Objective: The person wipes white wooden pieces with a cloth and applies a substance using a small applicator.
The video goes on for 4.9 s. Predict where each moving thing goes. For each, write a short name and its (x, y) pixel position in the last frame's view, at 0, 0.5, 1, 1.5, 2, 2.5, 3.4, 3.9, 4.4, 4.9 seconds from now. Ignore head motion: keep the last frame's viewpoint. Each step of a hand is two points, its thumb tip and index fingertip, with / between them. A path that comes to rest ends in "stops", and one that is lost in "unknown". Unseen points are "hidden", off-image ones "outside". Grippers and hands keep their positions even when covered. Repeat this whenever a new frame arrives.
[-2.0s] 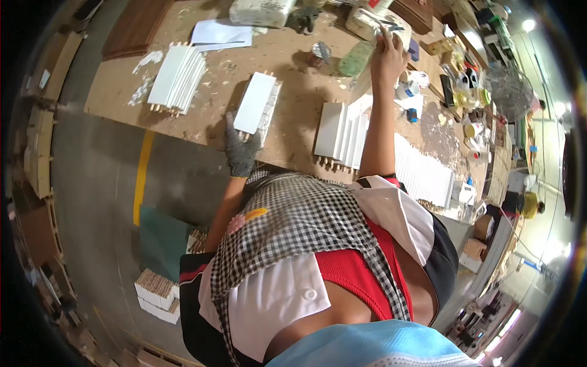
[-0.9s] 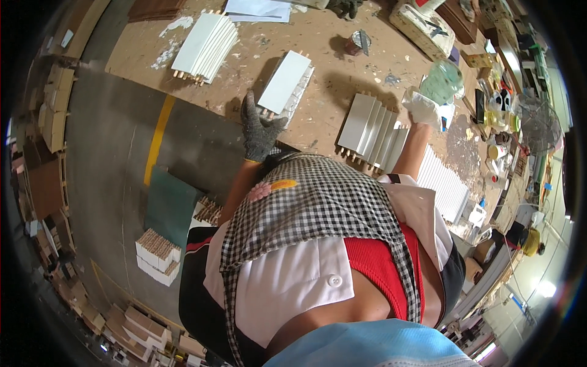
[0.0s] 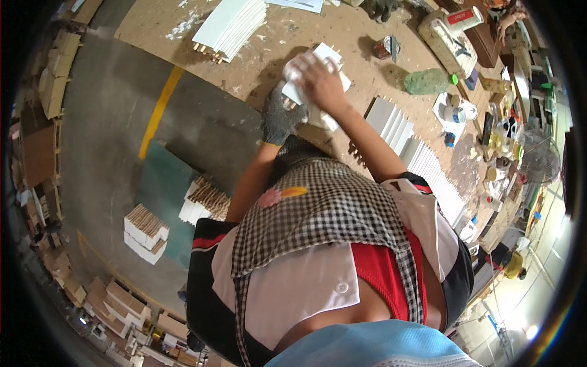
white cloth: (316, 90) (347, 79) (342, 67) (338, 81) (381, 107) stops
thin metal scraper blade: (394, 48) (394, 48) (394, 48) (394, 48) (394, 48) (341, 58) (319, 59) (316, 65) (314, 67) (319, 63)
right hand: (297, 81)/(294, 64) (337, 41)/(335, 38) (312, 70)/(306, 57) (306, 76)/(303, 64) (391, 51)/(397, 57) (353, 62)/(355, 61) (326, 70)/(321, 60) (325, 76)/(320, 63) (323, 77)/(316, 65) (326, 70)/(321, 59)

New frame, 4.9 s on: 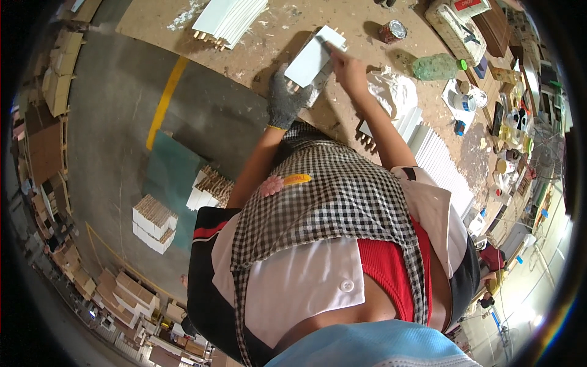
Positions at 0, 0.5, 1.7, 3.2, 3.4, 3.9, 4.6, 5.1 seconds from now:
white cloth: (392, 93) (392, 93) (392, 93) (392, 93) (392, 93) (384, 86) (338, 58) (364, 76)
thin metal scraper blade: (326, 46) (323, 51) (315, 79) (370, 15) (401, 27) (402, 33) stops
left hand: (312, 86)/(287, 65) (316, 85)/(300, 63) (311, 86)/(289, 66) (308, 88)/(285, 68) (308, 88)/(286, 69) (312, 94)/(285, 66) (318, 86)/(300, 67) (314, 85)/(292, 65)
right hand: (334, 55)/(329, 43) (332, 67)/(324, 52) (337, 90)/(322, 76) (375, 26)/(375, 25) (403, 32)/(407, 33) (392, 72)/(387, 64) (331, 62)/(331, 56) (340, 60)/(343, 49)

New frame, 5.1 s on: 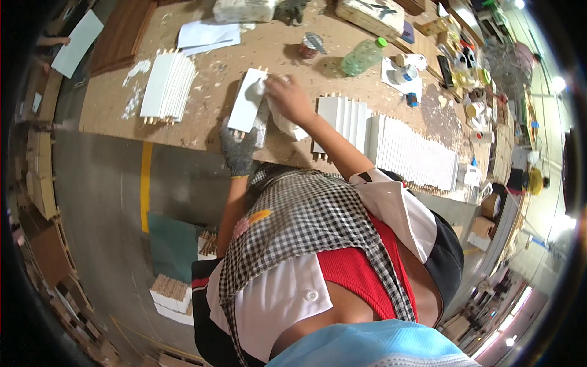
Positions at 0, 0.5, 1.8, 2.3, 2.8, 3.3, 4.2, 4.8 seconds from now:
white wooden slat with dowels: (247, 101) (244, 103) (250, 105) (248, 107) (250, 111) (249, 106) (248, 102) (226, 113)
white cloth: (279, 108) (376, 45) (359, 58) (254, 106) (261, 109) (270, 103) (307, 105) (303, 114)
left hand: (256, 129)/(231, 120) (250, 132)/(228, 121) (254, 132)/(236, 121) (253, 133)/(235, 123) (259, 130)/(239, 118) (255, 128)/(239, 116) (252, 133)/(231, 119) (211, 136)/(200, 132)
right hand: (266, 98)/(264, 88) (366, 42)/(374, 29) (363, 39)/(371, 24) (251, 118)/(240, 105) (260, 95)/(257, 86) (255, 99)/(247, 87) (301, 78)/(304, 73) (398, 99)/(408, 97)

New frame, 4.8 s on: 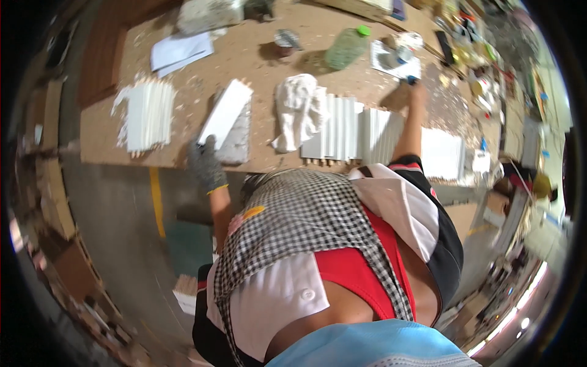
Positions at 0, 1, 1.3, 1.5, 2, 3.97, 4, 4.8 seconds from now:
white wooden slat with dowels: (225, 115) (229, 112) (228, 112) (229, 111) (231, 110) (242, 104) (243, 103) (244, 98)
small blue applicator block: (412, 81) (247, 85) (246, 83) (251, 82) (251, 80) (230, 146) (227, 143) (225, 132)
left hand: (212, 139)/(202, 135) (218, 137)/(208, 132) (218, 136)/(209, 131) (218, 136)/(209, 130) (220, 134)/(209, 129) (218, 126)/(223, 117) (215, 125)/(224, 117) (200, 127)/(226, 111)
right hand: (402, 83)/(413, 80) (263, 87)/(250, 74) (263, 86)/(249, 73) (267, 84)/(253, 71) (254, 88)/(258, 65) (255, 143)/(232, 133) (253, 141)/(229, 134) (248, 129)/(230, 130)

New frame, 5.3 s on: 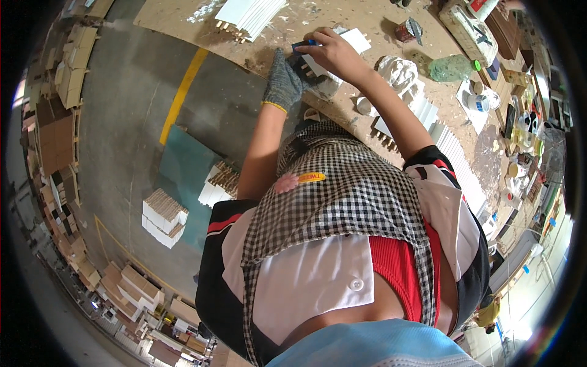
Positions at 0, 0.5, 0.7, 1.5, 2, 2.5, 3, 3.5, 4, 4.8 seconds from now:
white wooden slat with dowels: (339, 50) (334, 49) (329, 50) (329, 62) (329, 61) (328, 62) (322, 65) stops
small blue applicator block: (304, 46) (345, 84) (362, 72) (288, 59) (282, 55) (304, 54) (324, 48) (304, 54) (296, 56) (288, 48)
left hand: (278, 49)/(307, 48) (307, 54)/(310, 50) (298, 64)/(302, 52) (300, 72)/(290, 59) (304, 75)/(292, 61) (305, 75)/(293, 63) (303, 78)/(292, 68) (303, 78)/(291, 67) (304, 76)/(283, 62) (301, 73)/(291, 61)
right hand: (318, 55)/(298, 47) (354, 97)/(347, 84) (364, 84)/(365, 69) (302, 58)/(285, 56) (301, 56)/(287, 50) (319, 62)/(301, 51) (333, 61)/(326, 46) (316, 68)/(306, 52) (320, 58)/(302, 50) (305, 47)/(287, 46)

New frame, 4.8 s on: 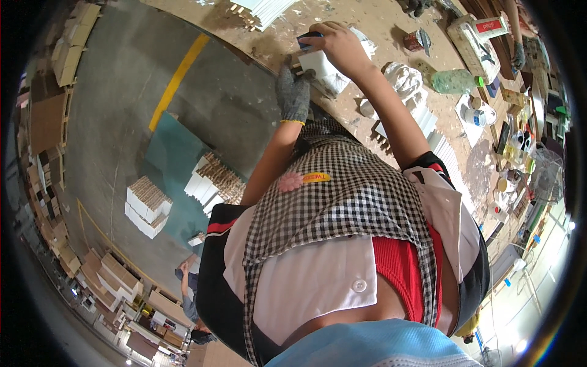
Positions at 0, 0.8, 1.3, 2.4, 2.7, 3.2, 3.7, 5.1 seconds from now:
white wooden slat with dowels: (330, 62) (332, 62) (319, 63) (330, 62) (340, 59) (347, 56) (350, 57) outside
white cloth: (403, 87) (403, 87) (403, 87) (403, 87) (392, 86) (335, 73) (382, 71) (436, 169)
small blue applicator block: (308, 39) (366, 42) (320, 53) (469, 123) (468, 133) stops
left hand: (309, 69)/(299, 55) (309, 72)/(295, 58) (273, 59)/(287, 62) (317, 95)/(297, 68) (323, 93)/(300, 61) (320, 87)/(313, 70) (334, 87)/(319, 57) outside
right hand: (318, 44)/(299, 40) (365, 53)/(362, 37) (330, 65)/(318, 51) (459, 115)/(464, 119) (384, 84)/(392, 66) (319, 97)/(314, 77) (344, 81)/(346, 64) (453, 147)/(441, 135)

